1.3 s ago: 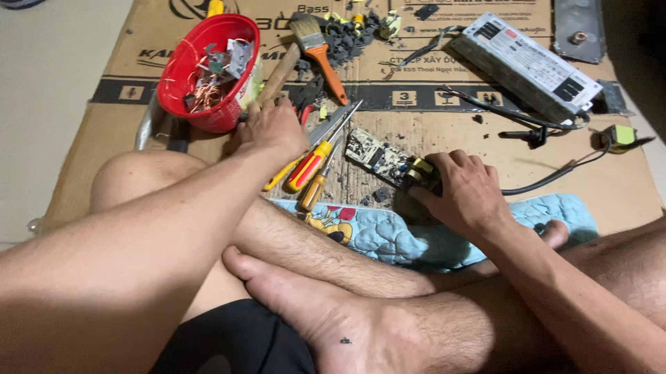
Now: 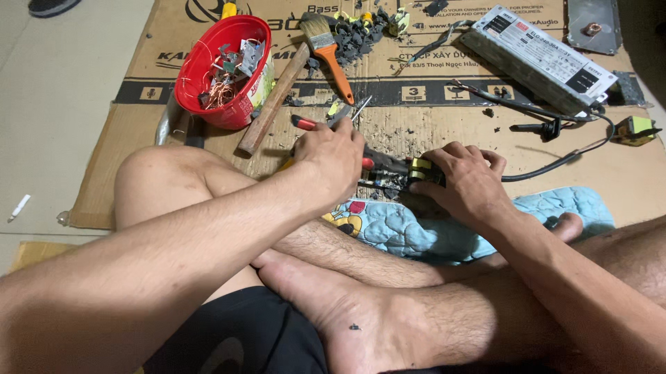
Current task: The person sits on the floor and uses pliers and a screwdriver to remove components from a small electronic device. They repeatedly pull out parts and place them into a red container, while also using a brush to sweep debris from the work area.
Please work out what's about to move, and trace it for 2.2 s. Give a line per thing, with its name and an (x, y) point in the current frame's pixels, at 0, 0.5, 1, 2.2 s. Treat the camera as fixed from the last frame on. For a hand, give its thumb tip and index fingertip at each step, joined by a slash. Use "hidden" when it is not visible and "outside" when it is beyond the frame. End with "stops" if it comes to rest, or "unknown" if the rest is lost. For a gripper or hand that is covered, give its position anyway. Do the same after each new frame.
red and black pliers: (366, 158) (372, 168) (367, 192) (323, 164)
small circuit board with yellow transformer: (398, 176) (399, 176) (398, 168) (377, 164)
left hand: (341, 163)/(349, 141) (356, 165)/(343, 163) (382, 191)/(376, 209) (302, 169)/(301, 164)
right hand: (412, 187)/(425, 160) (412, 189)/(425, 159) (411, 184)/(427, 156) (271, 41)/(286, 33)

